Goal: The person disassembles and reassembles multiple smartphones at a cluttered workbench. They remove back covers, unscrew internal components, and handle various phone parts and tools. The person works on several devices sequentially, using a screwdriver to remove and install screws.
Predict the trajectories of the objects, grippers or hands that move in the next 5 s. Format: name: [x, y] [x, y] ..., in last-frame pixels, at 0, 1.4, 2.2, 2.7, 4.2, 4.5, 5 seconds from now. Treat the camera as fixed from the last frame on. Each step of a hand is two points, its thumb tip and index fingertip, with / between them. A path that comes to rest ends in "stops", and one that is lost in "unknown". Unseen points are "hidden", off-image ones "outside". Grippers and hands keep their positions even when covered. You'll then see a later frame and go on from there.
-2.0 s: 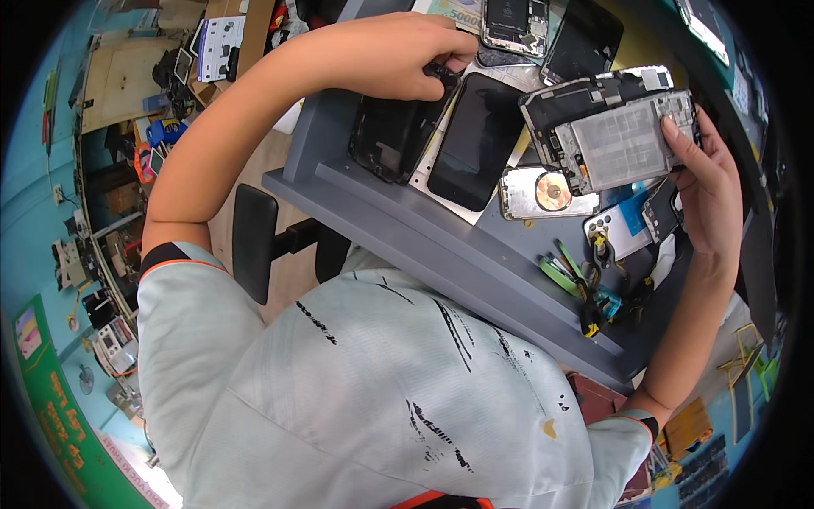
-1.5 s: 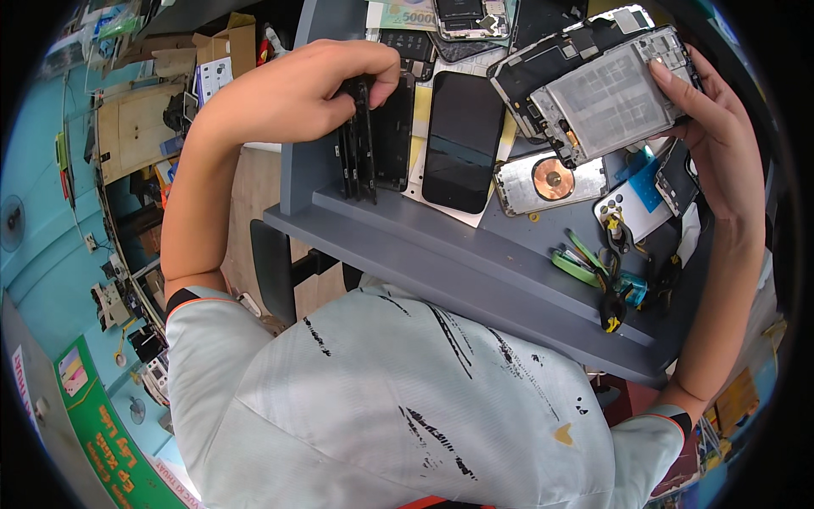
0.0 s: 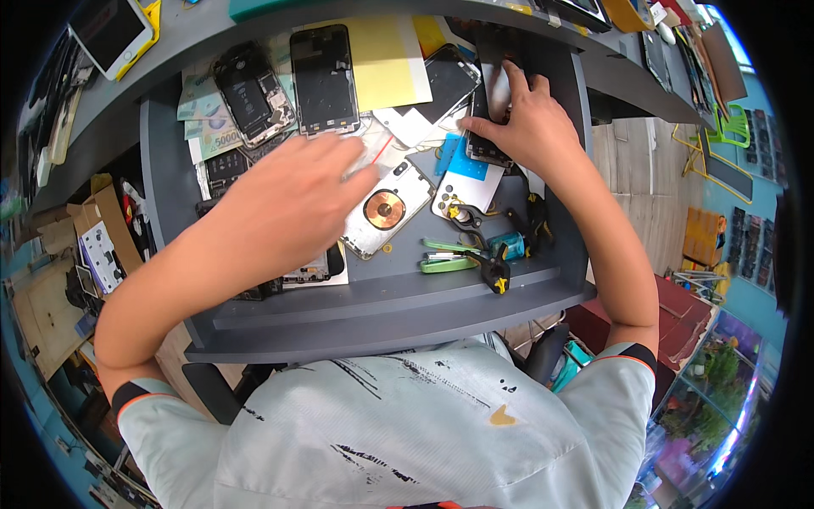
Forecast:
glossy black phone screen: [445, 81] [443, 65] [376, 107] [254, 211] [263, 197] [270, 194] [273, 190]
phone screen with silver-edged backplate: hidden hidden hidden hidden [493, 117] [515, 124] [521, 133]
bunch of phone panels with white ring: [493, 95] [511, 81] [498, 88] stops
left hand: [332, 204]/[363, 173] [404, 110]/[424, 96] [305, 123]/[324, 105] [246, 281]/[260, 283] [185, 144]/[203, 146] [194, 142]/[211, 147] [193, 136]/[214, 139]
right hand: [471, 125]/[511, 64] [516, 128]/[529, 91] [454, 145]/[454, 130] [454, 144]/[454, 133] [530, 112]/[507, 95] [555, 129]/[534, 117] [567, 145]/[540, 133]

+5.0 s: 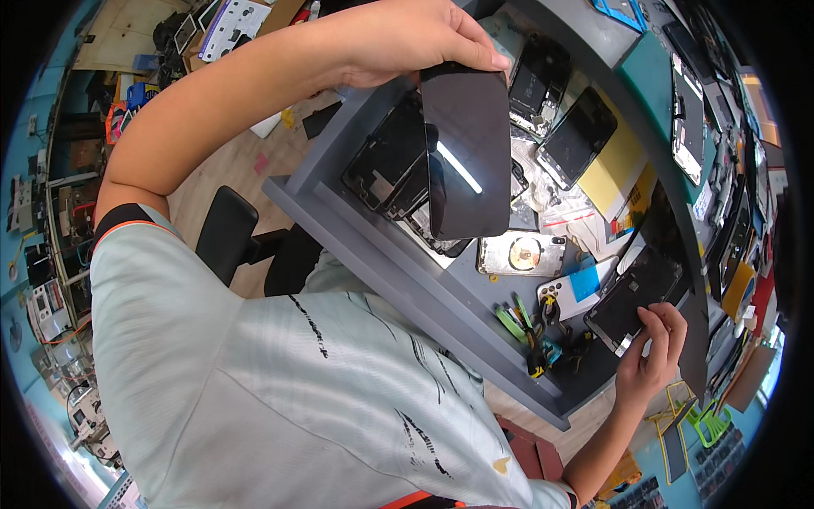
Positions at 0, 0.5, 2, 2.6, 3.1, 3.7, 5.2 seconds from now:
glossy black phone screen: [467, 153] [467, 152] [479, 161] [433, 120] [418, 143] [418, 154] hidden
phone screen with silver-edged backplate: [633, 299] [623, 305] [603, 273] [571, 240] [577, 236] [561, 224] [436, 190]
left hand: [500, 65]/[501, 83] [504, 66]/[503, 86] [524, 79]/[512, 95] [476, 26]/[479, 46] [477, 100]/[489, 94] [439, 114]/[488, 117] [455, 122]/[470, 115]
right hand: [645, 330]/[645, 311] [641, 330]/[639, 321] [616, 296]/[650, 261] [594, 261]/[600, 242] [595, 259]/[606, 241] [575, 257]/[586, 222] [434, 225]/[468, 184]

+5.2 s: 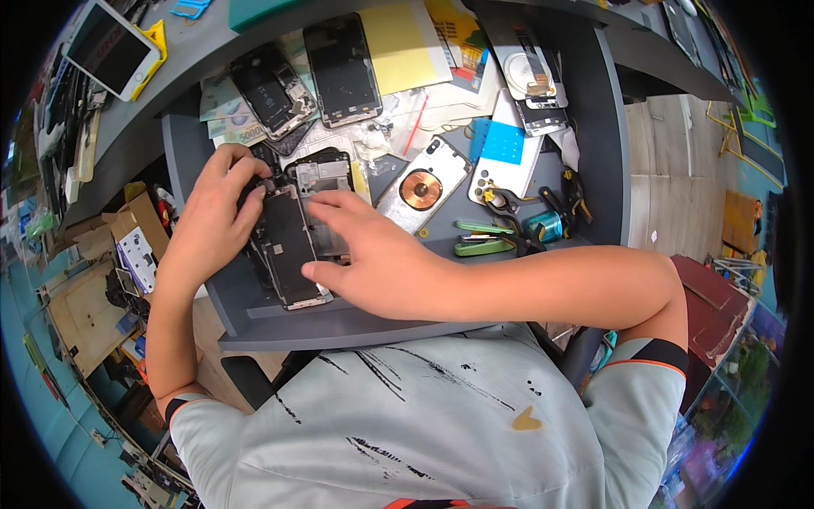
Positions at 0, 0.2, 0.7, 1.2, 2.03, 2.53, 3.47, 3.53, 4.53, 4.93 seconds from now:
gray desk drawer: [401, 178] [401, 178] [401, 178] [401, 178] [401, 178] [401, 178] [401, 178] [401, 178] [404, 165] [391, 103]
yellow paper pad: [404, 47] [404, 47] [404, 47] [400, 20] hidden hidden hidden hidden [414, 38] hidden
black phone display with metal rim: [342, 70] [342, 70] [342, 70] [332, 38] hidden hidden hidden hidden [343, 64] hidden
left hand: [258, 191]/[260, 173] [262, 189]/[258, 171] [374, 146]/[396, 114] [400, 93]/[433, 63] [380, 82]/[380, 51] [409, 83]/[366, 61] [380, 67]/[377, 43] [379, 64]/[379, 41] [367, 185]/[377, 149] [307, 242]/[286, 224]
right hand: [312, 271]/[314, 210] [332, 274]/[327, 230] [491, 307]/[489, 260] [513, 307]/[522, 279] [519, 318]/[527, 288] [523, 319]/[530, 288] [523, 309]/[529, 271] [526, 307]/[533, 270] [538, 309]/[554, 286] [543, 208]/[574, 208]

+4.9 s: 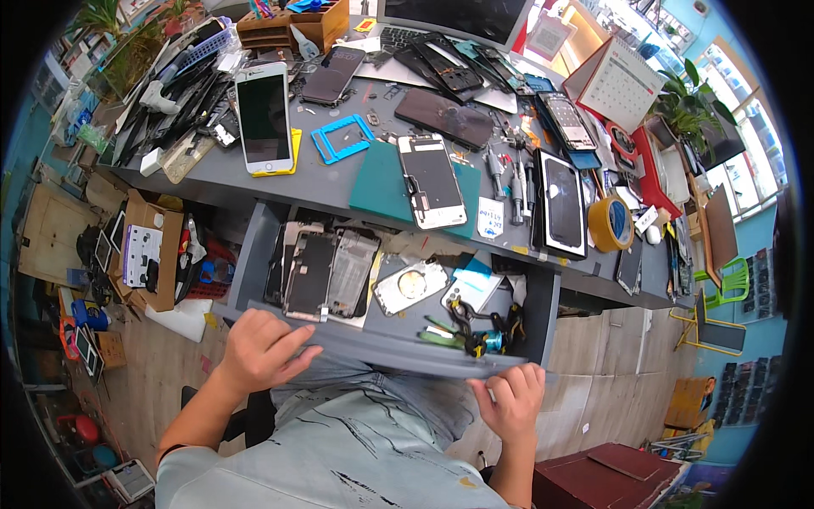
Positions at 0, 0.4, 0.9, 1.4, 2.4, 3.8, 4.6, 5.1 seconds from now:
bubble wrap pouch: hidden hidden hidden hidden [606, 123] [638, 136] [631, 130] [614, 149]
left hand: [310, 348]/[309, 331] [320, 289]/[314, 280] [332, 245]/[332, 229] [343, 257]/[342, 239] [365, 214]/[350, 228] [371, 208]/[357, 221] [370, 211]/[357, 223] [383, 220]/[372, 226]
right hand: [470, 384]/[491, 387] [485, 324]/[502, 342] [487, 277]/[499, 273] [471, 290]/[493, 268] [509, 223]/[526, 220] [670, 163]/[663, 157] [662, 159]/[655, 152] [644, 178]/[641, 170]

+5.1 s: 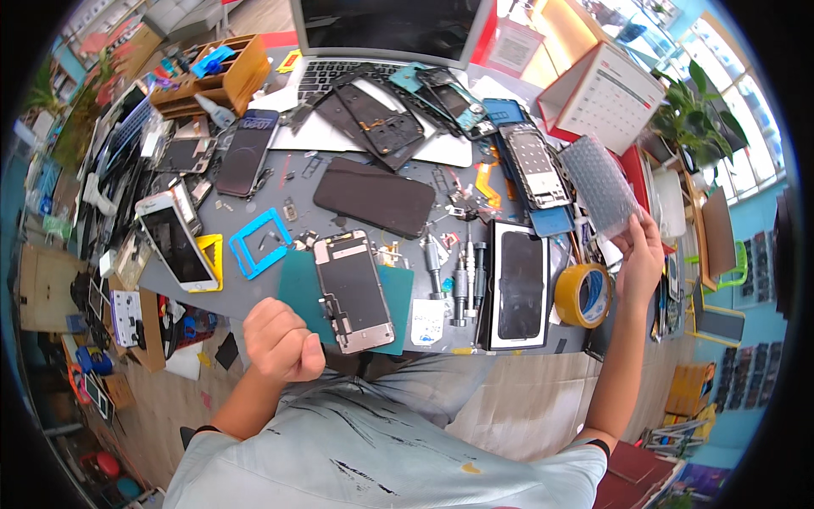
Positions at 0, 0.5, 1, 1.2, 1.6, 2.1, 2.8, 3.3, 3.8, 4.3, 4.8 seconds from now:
teal phone midframe: [443, 98] [443, 98] [443, 98] [443, 98] [438, 96] [408, 99] [437, 102] [443, 115] [443, 115] [438, 114] [446, 100]
black phone inner plate: [449, 94] [449, 94] [449, 94] [449, 94] [460, 96] [433, 93] [462, 87] [461, 86] [472, 98] [472, 101] hidden
right hand: [635, 218]/[632, 206] [632, 239]/[639, 222] [526, 263]/[526, 247] [507, 136]/[516, 130] [448, 100]/[484, 105] [413, 63]/[439, 76] [464, 92]/[481, 92] [478, 88]/[492, 90] [483, 102]/[498, 109] [482, 98]/[487, 107] [495, 77]/[483, 88]

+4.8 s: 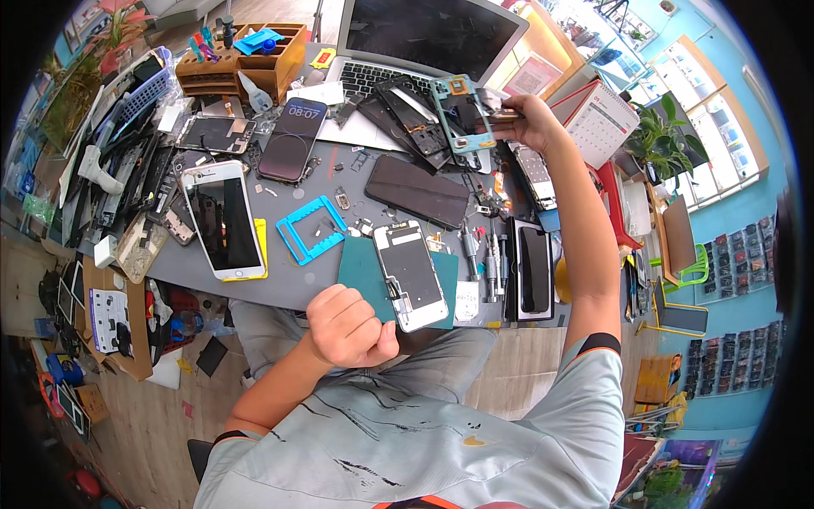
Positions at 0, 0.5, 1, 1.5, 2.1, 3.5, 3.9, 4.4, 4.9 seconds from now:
teal phone midframe: [460, 115] [447, 130] stops
cracked black phone screen: [490, 123] [469, 105] [479, 283] [437, 291] [444, 277] [374, 292] [374, 290] [378, 285] [377, 303]
right hand: [504, 99]/[491, 107] [512, 116]/[505, 94] [515, 274]/[517, 275] [477, 296]/[474, 287] [447, 290]/[453, 269] [395, 303]/[384, 293] [404, 292]/[386, 285] [403, 298]/[391, 284] [398, 307]/[388, 300]

